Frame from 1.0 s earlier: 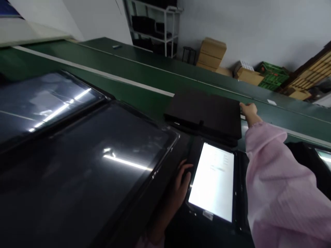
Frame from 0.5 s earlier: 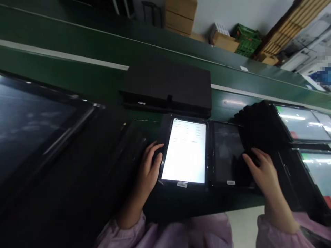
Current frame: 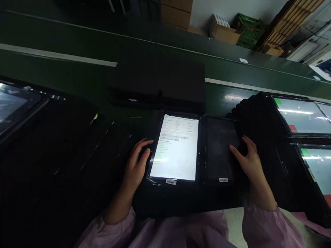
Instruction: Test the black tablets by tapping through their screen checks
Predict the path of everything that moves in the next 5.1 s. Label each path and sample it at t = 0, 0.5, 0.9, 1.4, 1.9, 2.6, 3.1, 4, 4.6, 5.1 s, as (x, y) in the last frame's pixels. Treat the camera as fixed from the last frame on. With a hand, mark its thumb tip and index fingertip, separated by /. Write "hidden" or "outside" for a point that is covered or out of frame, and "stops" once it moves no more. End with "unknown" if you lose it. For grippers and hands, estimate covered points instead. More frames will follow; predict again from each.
black tablet: (222, 150) (222, 150) (222, 150) (222, 150) (220, 150) (220, 150) (223, 150) (223, 149) (222, 148) (236, 137)
left hand: (149, 147)/(152, 143) (147, 146)/(150, 144) (146, 145)/(148, 139) (146, 142)/(144, 134) (146, 141)/(143, 134) (145, 141)/(143, 135) (145, 141)/(143, 135) (144, 141)/(143, 135) (146, 142)/(145, 136) (147, 142)/(149, 136)
right hand: (230, 144)/(239, 136) (231, 139)/(238, 134) (241, 160)/(238, 152) (236, 159)/(235, 150) (228, 132)/(235, 127) (231, 132)/(234, 127) (227, 140)/(236, 130) (232, 139)/(237, 133) (233, 143)/(235, 139) (252, 134)/(254, 124)

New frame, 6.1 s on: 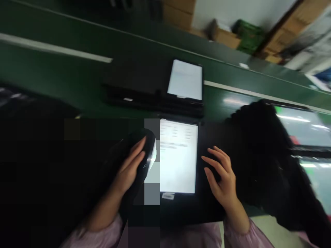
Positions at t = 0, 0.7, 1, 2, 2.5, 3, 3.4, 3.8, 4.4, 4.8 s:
left hand: (140, 154)/(143, 141) (140, 151)/(147, 139) (140, 150)/(147, 139) (138, 152)/(147, 140) (136, 150)/(146, 141) (136, 151)/(145, 141) (137, 151)/(145, 142) (138, 151)/(145, 143) (154, 153)/(147, 136) (152, 152)/(148, 135)
right hand: (206, 166)/(201, 158) (190, 176)/(181, 172) (184, 180)/(175, 179) (180, 185)/(169, 183) (166, 196)/(155, 192) (193, 161)/(186, 155) (190, 157)/(184, 150) (191, 157)/(187, 149) (171, 170)/(163, 162) (193, 156)/(189, 150)

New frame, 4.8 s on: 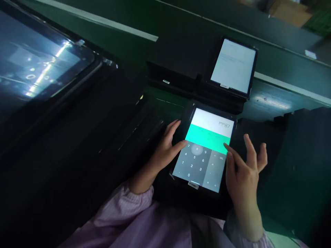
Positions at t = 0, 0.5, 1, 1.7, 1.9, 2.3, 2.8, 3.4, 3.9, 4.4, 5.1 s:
left hand: (186, 139)/(182, 121) (181, 136)/(181, 123) (179, 132)/(182, 122) (180, 134)/(182, 122) (180, 133)/(183, 123) (172, 130)/(179, 122) (171, 130)/(178, 123) (171, 131)/(178, 124) stops
right hand: (228, 155)/(223, 147) (223, 152)/(216, 144) (251, 163)/(239, 152) (229, 146)/(225, 135) (224, 145)/(222, 133) (240, 156)/(226, 152) (201, 160)/(199, 154) (194, 159)/(192, 160) (219, 141)/(220, 129) (235, 147)/(230, 139) (220, 150)/(218, 140)

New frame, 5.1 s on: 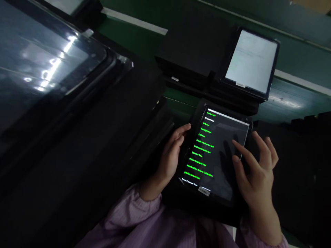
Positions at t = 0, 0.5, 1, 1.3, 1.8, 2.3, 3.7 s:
black tablet: (216, 154) (216, 155) (216, 154) (217, 154) (209, 151) (213, 154) (309, 207)
right hand: (234, 156)/(232, 144) (237, 157)/(233, 144) (239, 157)/(246, 143) (242, 154)/(248, 139) (240, 174)/(226, 162) (243, 175)/(237, 155) (298, 224)/(286, 200)

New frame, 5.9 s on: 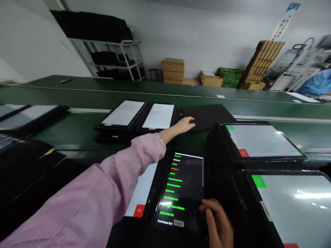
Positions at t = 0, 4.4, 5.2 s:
black foam tray: (208, 116) (201, 118) (201, 118)
black tablet: hidden (118, 184) (129, 174)
black tablet: hidden (163, 195) (179, 191)
left hand: (196, 124)/(196, 119) outside (165, 155)/(165, 145)

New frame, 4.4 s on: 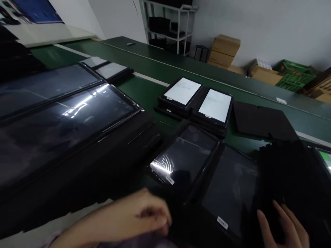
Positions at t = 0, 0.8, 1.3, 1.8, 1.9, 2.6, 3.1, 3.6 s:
black tablet: (184, 157) (180, 148) (185, 160) (187, 166) (188, 167) (188, 164) (189, 163) (190, 161)
black tablet: (232, 189) (232, 188) (232, 194) (238, 195) (240, 196) (239, 191) (235, 182) (235, 181)
left hand: (175, 206)/(171, 221) (216, 146)/(214, 135) (171, 141)/(169, 135) (167, 157)/(166, 150) (169, 162)/(167, 151) (174, 144)/(174, 136) (176, 152)/(177, 141) (165, 203)/(173, 157)

